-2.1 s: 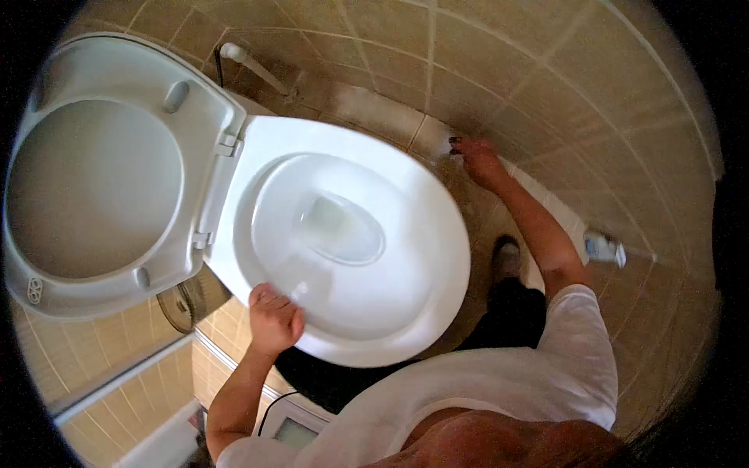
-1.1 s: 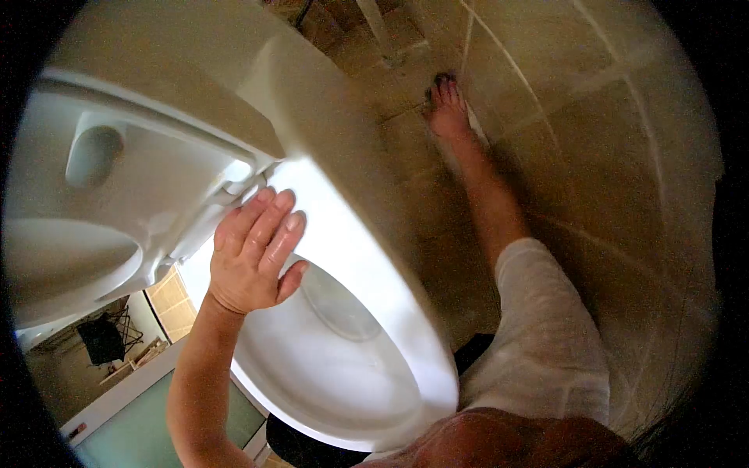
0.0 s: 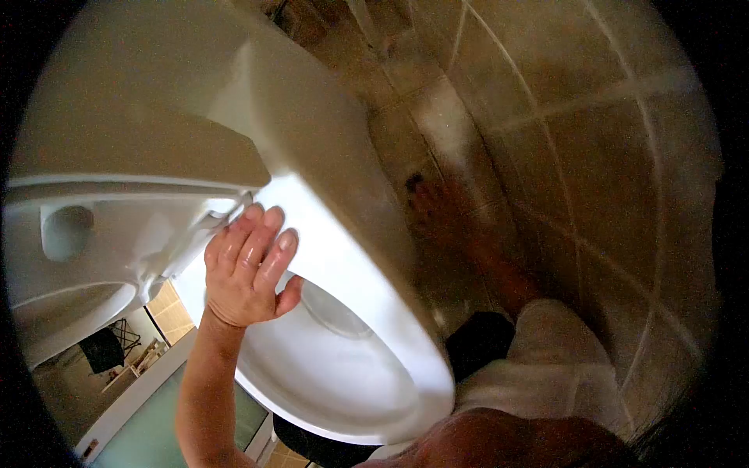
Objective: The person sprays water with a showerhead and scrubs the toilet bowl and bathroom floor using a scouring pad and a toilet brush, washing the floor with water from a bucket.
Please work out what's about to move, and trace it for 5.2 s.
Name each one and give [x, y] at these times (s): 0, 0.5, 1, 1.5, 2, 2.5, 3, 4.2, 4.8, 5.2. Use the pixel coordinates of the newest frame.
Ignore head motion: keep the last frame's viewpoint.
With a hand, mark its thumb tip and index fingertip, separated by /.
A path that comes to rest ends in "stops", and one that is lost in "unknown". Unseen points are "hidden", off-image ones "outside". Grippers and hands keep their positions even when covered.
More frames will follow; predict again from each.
dark grey scouring pad: [414, 184] [450, 124] [367, 91] [396, 174] [498, 223] [410, 199] [450, 99] [544, 276] [420, 445] [355, 448]
left hand: [290, 274]/[291, 234] [293, 272]/[294, 231] [296, 270]/[300, 229] [296, 261]/[299, 213] [299, 266]/[294, 219] [301, 265]/[295, 220] [304, 266]/[306, 222] [315, 310]/[346, 295] [274, 385]/[287, 366] [274, 387]/[261, 352]
right hand: [427, 189]/[422, 169] [445, 139]/[451, 118] [384, 112]/[374, 90] [430, 204]/[418, 187] [488, 239]/[489, 220] [432, 219]/[426, 197] [454, 141]/[457, 115] [545, 321]/[553, 307] [409, 467]/[416, 465] [345, 467]/[351, 465]

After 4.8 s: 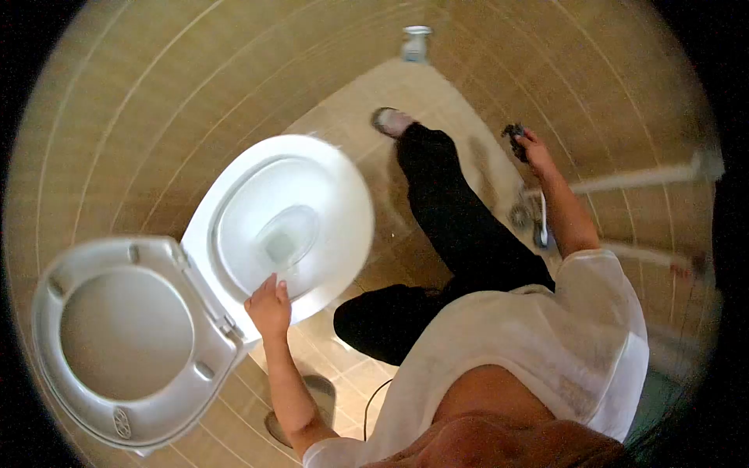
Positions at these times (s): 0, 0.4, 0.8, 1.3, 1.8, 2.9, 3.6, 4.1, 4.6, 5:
dark grey scouring pad: [515, 139] [545, 210] [553, 245] [541, 299] [530, 250] [405, 68] stops
toilet brush with white and grey handle: [543, 219] [543, 219] [543, 219] [543, 219] [543, 219] [543, 219] [556, 178] [550, 178] [565, 195] [567, 208]
left hand: [282, 285]/[273, 277] [284, 285]/[280, 297] [280, 281]/[271, 291] [268, 284]/[262, 292] [282, 286]/[284, 294] stops
right hand: [518, 138]/[521, 131] [562, 214]/[562, 207] [573, 249]/[573, 244] [552, 302]/[553, 299] [544, 250]/[545, 244] [535, 172]/[527, 160] [557, 149]/[559, 145] [557, 153]/[557, 148] [552, 211]/[551, 207] [568, 210]/[567, 203]

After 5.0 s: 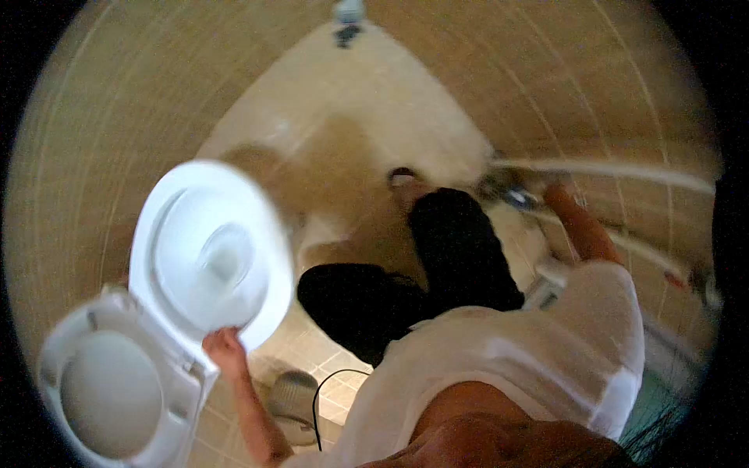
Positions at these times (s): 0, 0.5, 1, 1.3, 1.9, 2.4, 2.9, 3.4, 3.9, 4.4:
toilet brush with white and grey handle: [548, 199] [390, 109] [216, 147] [151, 219] [153, 234] [141, 249] [192, 178] [209, 181] [192, 160] [333, 79]
left hand: [226, 330]/[233, 332] [226, 328]/[232, 333] [231, 322]/[223, 316] [229, 324]/[223, 317] [228, 324]/[224, 319] [230, 324]/[226, 320] [230, 324]/[227, 321] [229, 323]/[228, 318] [230, 318]/[234, 319] [232, 317]/[237, 318]
right hand: [548, 203]/[547, 194] [439, 132]/[423, 113] [257, 122]/[241, 128] [169, 199]/[161, 205] [171, 208]/[165, 215] [148, 234]/[147, 235] [217, 161]/[215, 160] [234, 155]/[228, 153] [223, 138]/[218, 139] [371, 108]/[360, 91]

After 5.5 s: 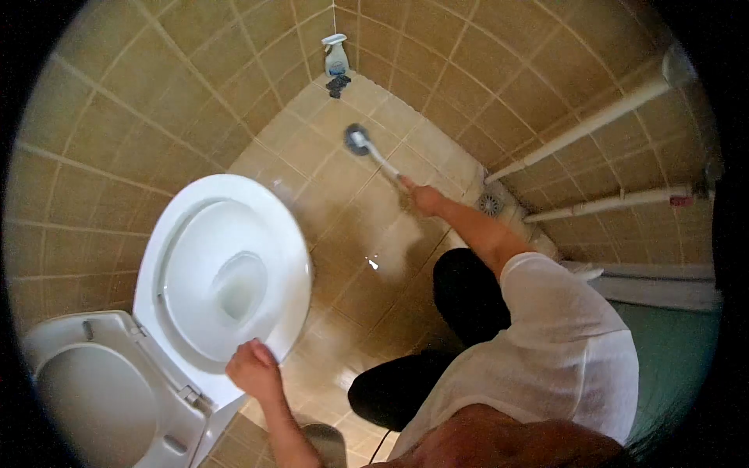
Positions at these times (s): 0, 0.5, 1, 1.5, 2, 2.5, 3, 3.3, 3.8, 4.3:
toilet brush with white and grey handle: [383, 161] [307, 213] [428, 148] [352, 231] [369, 304] [359, 372] [351, 364] [330, 396] [341, 315] [402, 203]
translucent grey ribbed waste bin: [322, 448] [322, 448] [322, 448] [322, 448] [322, 448] outside outside outside outside outside
left hand: [254, 343]/[256, 350] [251, 343]/[256, 348] [252, 345]/[256, 349] [248, 347]/[248, 350] outside outside outside outside outside outside
right hand: [413, 198]/[399, 174] [364, 221]/[349, 207] [444, 205]/[431, 199] [387, 232]/[369, 221] [425, 261]/[397, 260] [400, 334]/[379, 329] [393, 333]/[373, 328] [365, 382]/[352, 384] [397, 314]/[380, 301] [456, 199]/[435, 187]

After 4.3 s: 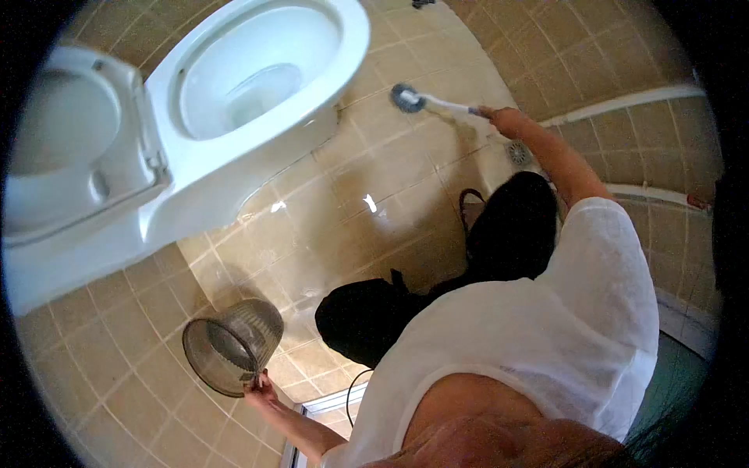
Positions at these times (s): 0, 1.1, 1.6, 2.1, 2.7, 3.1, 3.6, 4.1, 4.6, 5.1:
dark grey scouring pad: [421, 4] [421, 4] [421, 4] [421, 4] [421, 4] [412, 11] [398, 14] [405, 55] [502, 123] [526, 168]
toilet brush with white and grey handle: [446, 105] [415, 154] [526, 207] [521, 214] [389, 93] stops
translucent grey ribbed waste bin: [234, 345] [255, 326] [268, 313] stops
left hand: [247, 378]/[248, 371] [255, 349]/[261, 340] [314, 72]/[288, 60] [297, 79]/[278, 90] [355, 30]/outside [357, 28]/[327, 4] [362, 27]/[326, 5] [365, 25]/[324, 6] [351, 33]/[329, 7] [346, 31]/[321, 6]
right hand: [490, 127]/[476, 111] [463, 186]/[459, 175] [530, 235]/[530, 234] [530, 252]/[532, 248] [426, 47]/[427, 30] [410, 17]/[418, 9] [392, 15]/[399, 4] [401, 61]/[399, 58] [497, 124]/[500, 113] [523, 174]/[525, 165]

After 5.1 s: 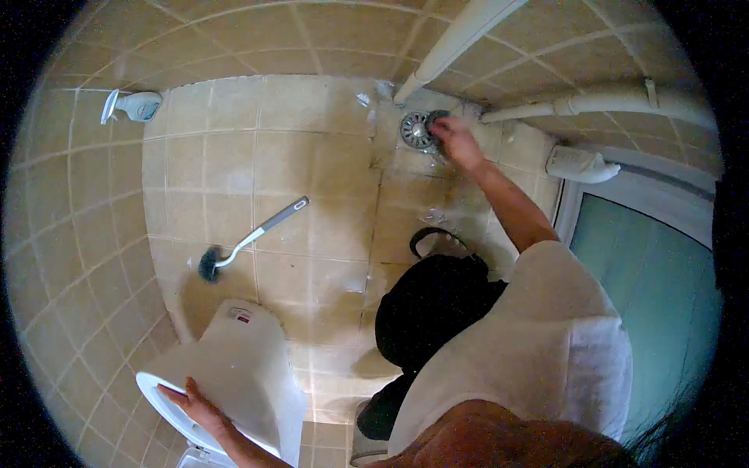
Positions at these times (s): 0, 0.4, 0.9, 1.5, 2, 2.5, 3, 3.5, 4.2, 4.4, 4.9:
dark grey scouring pad: [437, 124] [444, 107] [526, 141] [485, 138] [492, 167] [508, 141] [485, 162] [460, 148] [377, 175] [366, 131] [340, 126]
right hand: [440, 140]/[431, 122] [448, 123]/[433, 105] [521, 134]/[517, 132] [477, 152]/[498, 131] [479, 183]/[498, 156] [499, 142]/[521, 133] [476, 173]/[489, 149] [467, 152]/[462, 135] [384, 180]/[371, 166] [367, 147]/[359, 136] [351, 125]/[332, 113]

